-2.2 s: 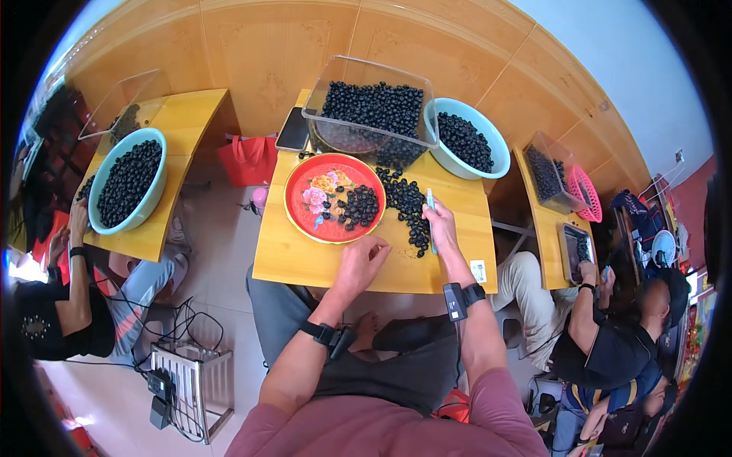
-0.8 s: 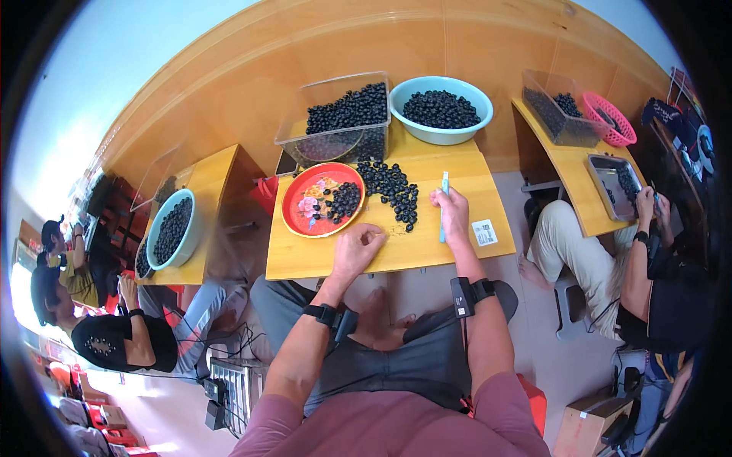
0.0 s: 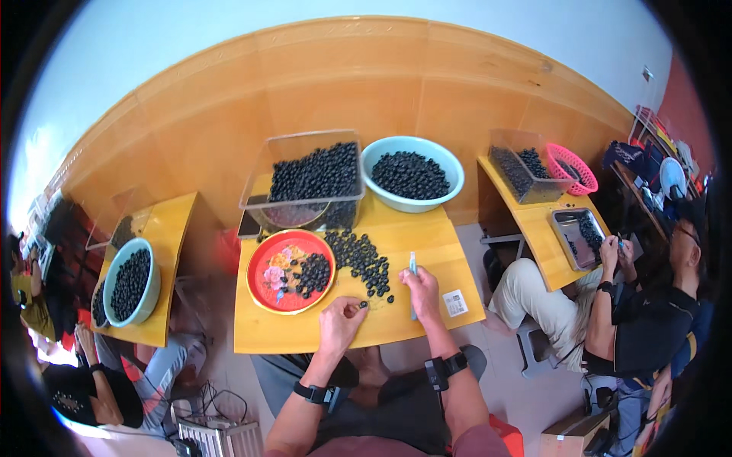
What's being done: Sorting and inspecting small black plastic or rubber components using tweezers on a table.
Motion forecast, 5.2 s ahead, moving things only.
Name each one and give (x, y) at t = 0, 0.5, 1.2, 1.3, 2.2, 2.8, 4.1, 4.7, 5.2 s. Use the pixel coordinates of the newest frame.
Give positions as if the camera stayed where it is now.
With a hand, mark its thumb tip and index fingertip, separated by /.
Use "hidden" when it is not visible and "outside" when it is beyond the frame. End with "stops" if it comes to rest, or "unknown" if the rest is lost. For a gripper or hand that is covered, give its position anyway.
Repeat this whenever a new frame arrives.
light blue craft knife: (413, 268) (431, 272) (405, 299) (398, 307) (386, 301) (386, 304) (391, 302) stops
left hand: (367, 308)/(357, 303) (370, 314)/(369, 305) (356, 301)/(354, 294) (355, 301)/(352, 293) (361, 305)/(359, 298) (372, 306)/(366, 291) (360, 307)/(358, 298) (375, 297)/(369, 288) (372, 301)/(369, 294)
right hand: (404, 272)/(401, 276) (423, 273)/(419, 279) (403, 299)/(411, 302) (397, 309)/(401, 308) (392, 306)/(391, 294) (391, 307)/(392, 300) (395, 305)/(396, 301) stops

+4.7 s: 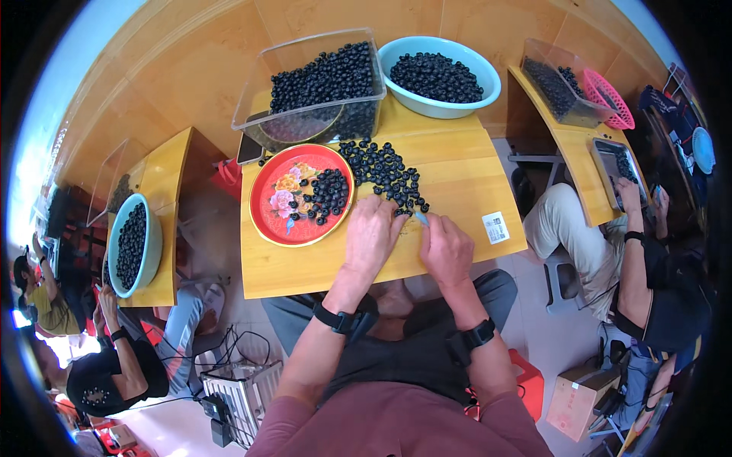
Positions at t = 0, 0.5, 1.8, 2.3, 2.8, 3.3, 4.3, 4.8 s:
light blue craft knife: (422, 218) (422, 220) (414, 225) (421, 221) (425, 221) (428, 220) (413, 231) (411, 231)
small black component: (399, 213) (396, 220) (396, 227) (368, 226) hidden hidden hidden hidden
small black component: hidden hidden hidden hidden (400, 203) (402, 217) (400, 226) (399, 226)
left hand: (401, 218)/(394, 208) (398, 224)/(394, 215) (400, 232)/(391, 217) (373, 227)/(369, 218) (395, 210)/(397, 196) (405, 223)/(399, 213) (402, 232)/(395, 214) (401, 232)/(392, 218)

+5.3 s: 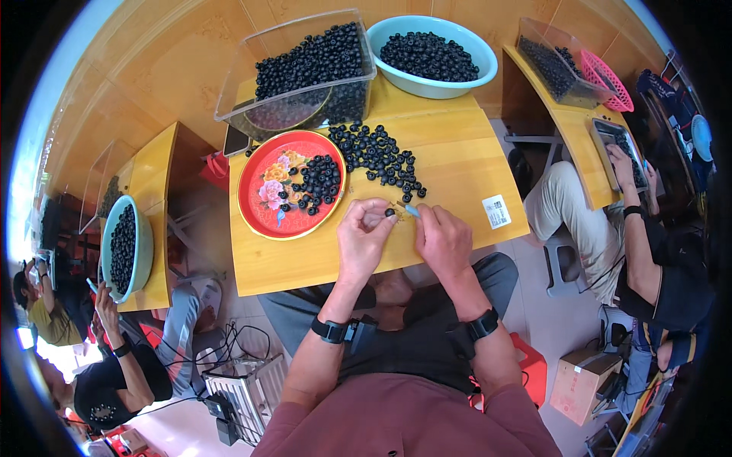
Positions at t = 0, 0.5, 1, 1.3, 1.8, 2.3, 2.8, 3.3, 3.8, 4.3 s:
left hand: (394, 218)/(384, 207) (393, 216)/(382, 206) (393, 218)/(386, 204) (395, 219)/(387, 204) (393, 220)/(388, 211) (392, 216)/(387, 203) (396, 220)/(390, 205) (394, 219)/(385, 208) (316, 183)/(313, 167) (370, 193)/(372, 182)

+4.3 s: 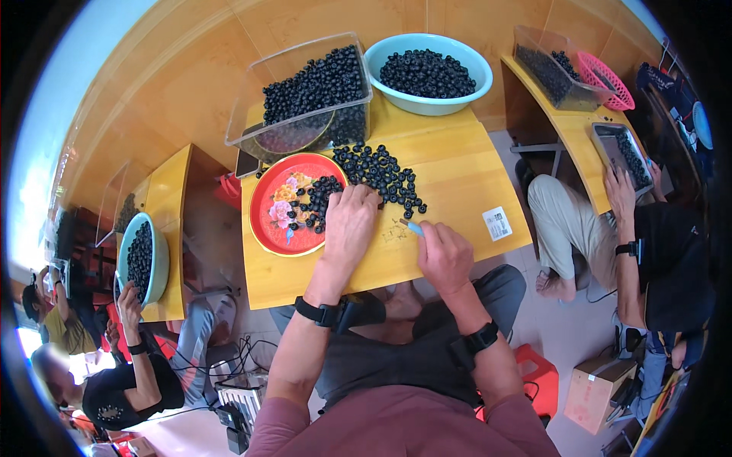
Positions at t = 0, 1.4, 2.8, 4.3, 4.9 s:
small black component: (381, 205) (396, 231) (391, 229) hidden hidden
left hand: (374, 211)/(376, 200) (398, 236)/(391, 224) (396, 233)/(392, 224) (329, 209)/(326, 199) (402, 222)/(395, 213)

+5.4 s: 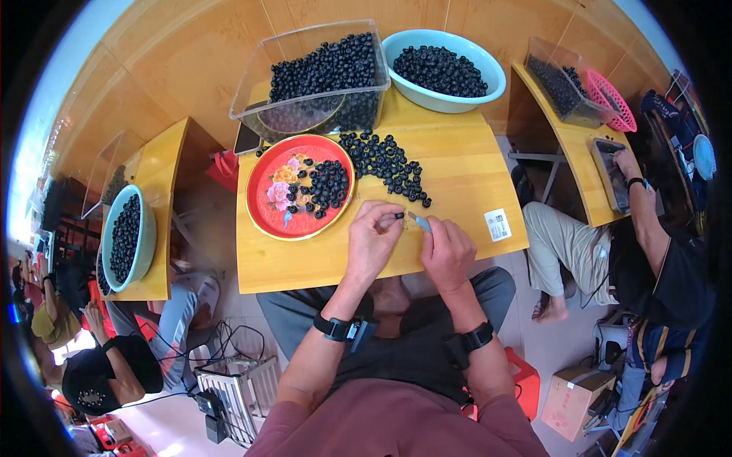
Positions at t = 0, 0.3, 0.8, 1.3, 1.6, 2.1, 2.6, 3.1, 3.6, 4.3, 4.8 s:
left hand: (401, 221)/(399, 210) (405, 224)/(403, 208) (403, 224)/(401, 207) (403, 224)/(396, 206) (402, 225)/(396, 207) (401, 223)/(399, 207) (328, 198)/(325, 187) (390, 194)/(394, 185) (393, 214)/(391, 202) (394, 222)/(393, 212) (398, 224)/(393, 213)

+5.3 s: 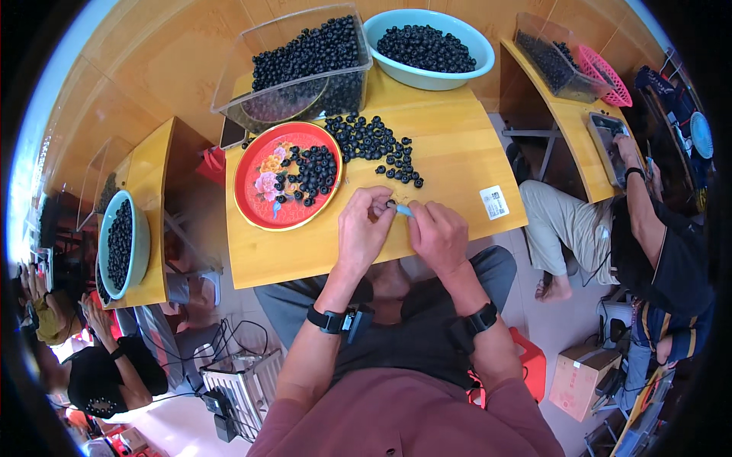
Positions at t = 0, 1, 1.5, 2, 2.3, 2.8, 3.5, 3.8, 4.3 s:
light blue craft knife: (404, 210) (401, 203) (400, 201) (400, 195) (402, 196) (397, 192) (423, 188) (429, 191) (422, 196)
small black component: (390, 203) (373, 197) (370, 193) (374, 189) (374, 189) (367, 181) (385, 185) (393, 186) (386, 189)
left hand: (392, 208)/(387, 191) (376, 202)/(372, 195) (376, 195)/(369, 189) (376, 192)/(370, 187) (378, 193)/(372, 186) (369, 186)/(364, 179) (392, 186)/(385, 178) (400, 188)/(394, 179) (390, 194)/(388, 185)
right hand: (413, 214)/(415, 209) (414, 210)/(416, 207) (412, 206)/(415, 210) (409, 201)/(413, 201) (411, 203)/(415, 206) (408, 200)/(412, 201) (427, 194)/(430, 191) (432, 195)/(435, 193) (424, 200)/(427, 198)

